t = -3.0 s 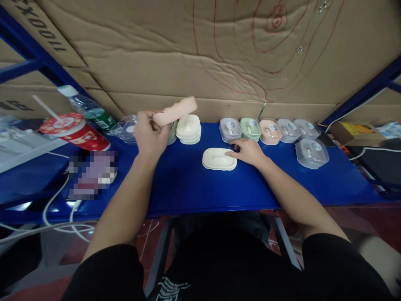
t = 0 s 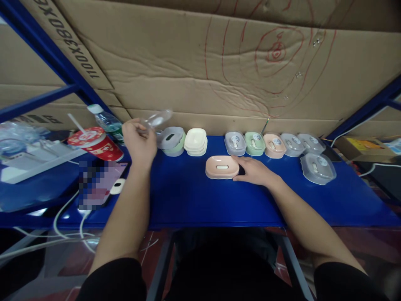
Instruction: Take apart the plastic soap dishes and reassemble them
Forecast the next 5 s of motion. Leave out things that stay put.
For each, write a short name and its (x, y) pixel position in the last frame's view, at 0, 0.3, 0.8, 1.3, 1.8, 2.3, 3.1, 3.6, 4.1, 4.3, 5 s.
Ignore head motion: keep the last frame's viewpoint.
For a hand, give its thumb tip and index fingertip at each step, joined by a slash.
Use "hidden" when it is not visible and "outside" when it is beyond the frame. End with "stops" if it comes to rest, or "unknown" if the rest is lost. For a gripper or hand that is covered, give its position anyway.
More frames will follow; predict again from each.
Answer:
pink soap dish tray: (222, 167) (222, 166) (223, 169) (223, 169) (224, 169) (235, 169) (284, 168) (292, 170) (307, 171) (310, 171) (304, 171)
clear soap dish lid: (157, 120) (209, 144) (223, 156) (223, 164) (224, 164) (236, 165) (282, 164) (292, 167) (306, 166) (310, 167) (305, 167)
cream soap dish base: (195, 139) (195, 139) (195, 139) (195, 139) (195, 139) (195, 139) (195, 139) (197, 138) (196, 139) (196, 137) (224, 169)
left hand: (155, 132)/(147, 129) (201, 151)/(196, 144) (214, 154)/(213, 144) (218, 161)/(216, 153) (218, 164)/(214, 154) (221, 167)/(222, 166) (210, 157)/(208, 152) (200, 153)/(199, 145) (197, 152)/(198, 147) (197, 151)/(197, 146) (219, 179)/(214, 172)
right hand: (233, 180)/(229, 156) (231, 168)/(233, 146) (236, 154)/(241, 171) (232, 161)/(244, 175) (230, 162)/(243, 175) (244, 153)/(254, 162) (236, 165)/(243, 163) (266, 136)/(261, 146) (282, 130)/(277, 141) (284, 130)/(280, 142) (231, 169)/(232, 164)

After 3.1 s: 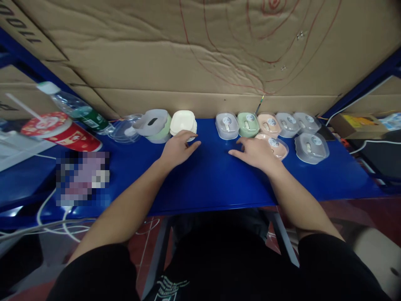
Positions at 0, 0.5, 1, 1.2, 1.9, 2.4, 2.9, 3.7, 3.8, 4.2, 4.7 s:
pink soap dish tray: (277, 150) (286, 152) (301, 152) (303, 152) (299, 153) stops
clear soap dish lid: (276, 145) (286, 148) (300, 147) (304, 147) (301, 149) stops
cream soap dish base: (183, 121) (183, 122) (183, 123) (183, 120) (215, 154) (214, 154) (214, 153) (214, 162) hidden hidden hidden
grey soap dish tray: (152, 122) (152, 122) (152, 122) (152, 122) (152, 122) (153, 121) (161, 97) (214, 148) (214, 152) stops
left hand: (199, 142)/(197, 137) (189, 138)/(187, 130) (185, 138)/(186, 132) (185, 137)/(185, 131) (210, 165)/(205, 158) (159, 134)/(149, 131) (158, 122)/(147, 115) (203, 144)/(205, 142) (203, 146)/(205, 148) (158, 119)/(155, 116) (140, 128)/(127, 132)
right hand: (227, 150)/(235, 147) (259, 116)/(254, 128) (276, 109)/(271, 121) (279, 109)/(274, 122) (222, 154)/(223, 149) (223, 155)/(222, 149) (223, 150)/(222, 143) (224, 146)/(236, 157) (223, 151)/(237, 160) stops

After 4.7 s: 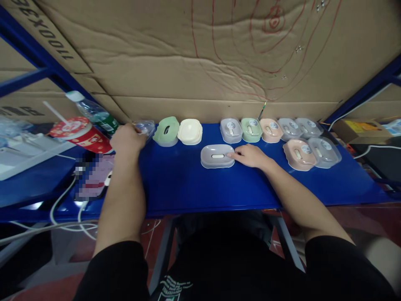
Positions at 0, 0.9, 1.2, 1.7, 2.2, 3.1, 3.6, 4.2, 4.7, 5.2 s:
grey soap dish tray: (217, 156) (217, 160) (220, 157) (220, 157) (229, 156) (285, 155) (279, 155) stops
clear soap dish lid: (143, 129) (216, 149) (219, 152) (220, 152) (229, 151) (284, 150) (279, 151) stops
cream soap dish base: (190, 130) (190, 130) (190, 130) (190, 130) (190, 130) (190, 129) (196, 130) (214, 165) (214, 165) (217, 161)
green soap dish tray: (167, 131) (167, 131) (167, 131) (167, 131) (167, 131) (167, 131) (167, 131) (167, 131) (169, 128) (185, 121)
left hand: (150, 132)/(139, 136) (206, 143)/(207, 138) (212, 151)/(210, 143) (214, 151)/(212, 143) (221, 156)/(223, 149) (194, 145)/(194, 139) (194, 142)/(193, 139) (205, 153)/(199, 155) (173, 141)/(168, 135) (176, 126)/(168, 120)
right hand: (225, 155)/(239, 161) (228, 145)/(234, 150) (226, 145)/(236, 156) (229, 144)/(230, 147) (230, 145)/(230, 140) (274, 122)/(264, 123) (230, 144)/(231, 141) (224, 157)/(224, 153) (224, 160)/(224, 153) (225, 153)/(226, 143)

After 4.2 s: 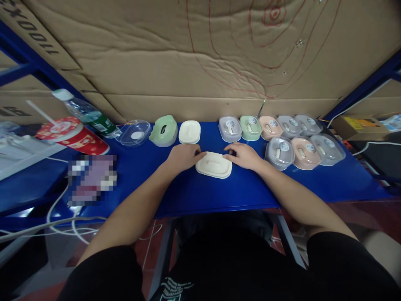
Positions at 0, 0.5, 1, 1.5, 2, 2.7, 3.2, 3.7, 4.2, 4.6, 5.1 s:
green soap dish tray: (164, 130) (166, 127) (182, 119) (217, 157) (214, 156) (214, 155) (214, 158) (214, 156) (220, 158) (262, 151) (262, 151)
clear soap dish lid: (134, 132) (134, 132) (134, 132) (134, 132) (134, 132) (133, 110) (217, 147) (214, 152) (220, 153) (262, 148) (262, 148)
left hand: (204, 152)/(198, 154) (171, 140)/(165, 134) (173, 125)/(165, 119) (206, 149)/(203, 150) (170, 126)/(168, 125) (137, 114)/(123, 116) (204, 140)/(208, 138) (207, 148)/(205, 143) (219, 158)/(217, 155) (209, 153)/(209, 147) (201, 149)/(198, 141)
right hand: (224, 156)/(224, 152) (223, 159)/(223, 152) (225, 152)/(226, 142) (226, 172)/(221, 145) (223, 171)/(221, 145) (223, 169)/(220, 144) (222, 163)/(221, 130) (218, 166)/(217, 140) (227, 162)/(213, 139) (225, 163)/(217, 156) (219, 172)/(217, 166)

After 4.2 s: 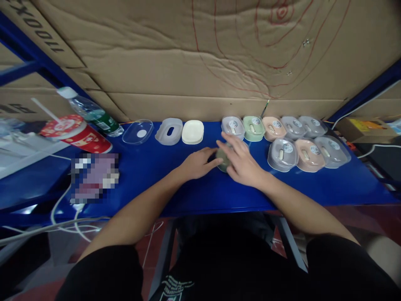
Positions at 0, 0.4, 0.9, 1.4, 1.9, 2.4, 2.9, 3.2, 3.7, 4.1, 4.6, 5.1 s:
green soap dish tray: (222, 159) (265, 152) stops
clear soap dish lid: (222, 154) (265, 149) stops
cream soap dish base: (192, 131) (192, 131) (193, 131) (209, 147) (211, 157) (211, 157) (211, 165) (211, 165) hidden hidden hidden hidden
grey soap dish tray: (169, 131) (169, 131) (169, 131) (169, 131) (169, 131) (184, 129) (213, 145) (210, 155) stops
clear soap dish lid: (138, 131) (138, 131) (138, 131) (138, 131) (138, 131) (138, 131) (138, 131) (138, 131) (138, 131) (138, 131) (133, 132) (155, 125)
left hand: (221, 159)/(219, 156) (212, 153)/(211, 147) (203, 149)/(200, 141) (206, 159)/(199, 154) (201, 147)/(196, 144) (180, 136)/(173, 130) (203, 140)/(198, 133) (203, 149)/(200, 150) (203, 149)/(197, 150) (202, 147)/(200, 151) (168, 131)/(159, 127) (161, 128)/(153, 127)
right hand: (230, 163)/(216, 139) (228, 164)/(219, 157) (221, 172)/(220, 166) (225, 161)/(227, 156) (225, 165)/(219, 156) (224, 164)/(220, 144) (223, 159)/(229, 143) (220, 168)/(234, 165) (222, 162)/(233, 166) (224, 155)/(233, 166) (224, 157)/(233, 165) (223, 160)/(230, 162)

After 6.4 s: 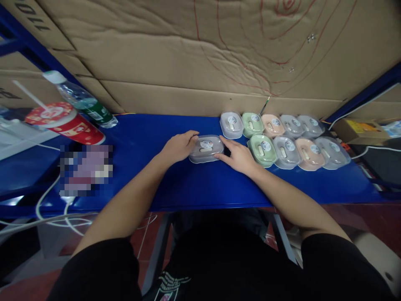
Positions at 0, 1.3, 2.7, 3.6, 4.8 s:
grey soap dish tray: (206, 150) (237, 146) stops
clear soap dish lid: (206, 145) (238, 142) (237, 144) (226, 142) hidden
left hand: (197, 137)/(199, 136) (211, 155)/(211, 147) (211, 158)/(211, 149) (213, 155)/(209, 128) unknown
right hand: (216, 154)/(218, 136) (218, 164)/(214, 155) (228, 159)/(227, 139) (225, 161)/(220, 144) (220, 161)/(215, 141)

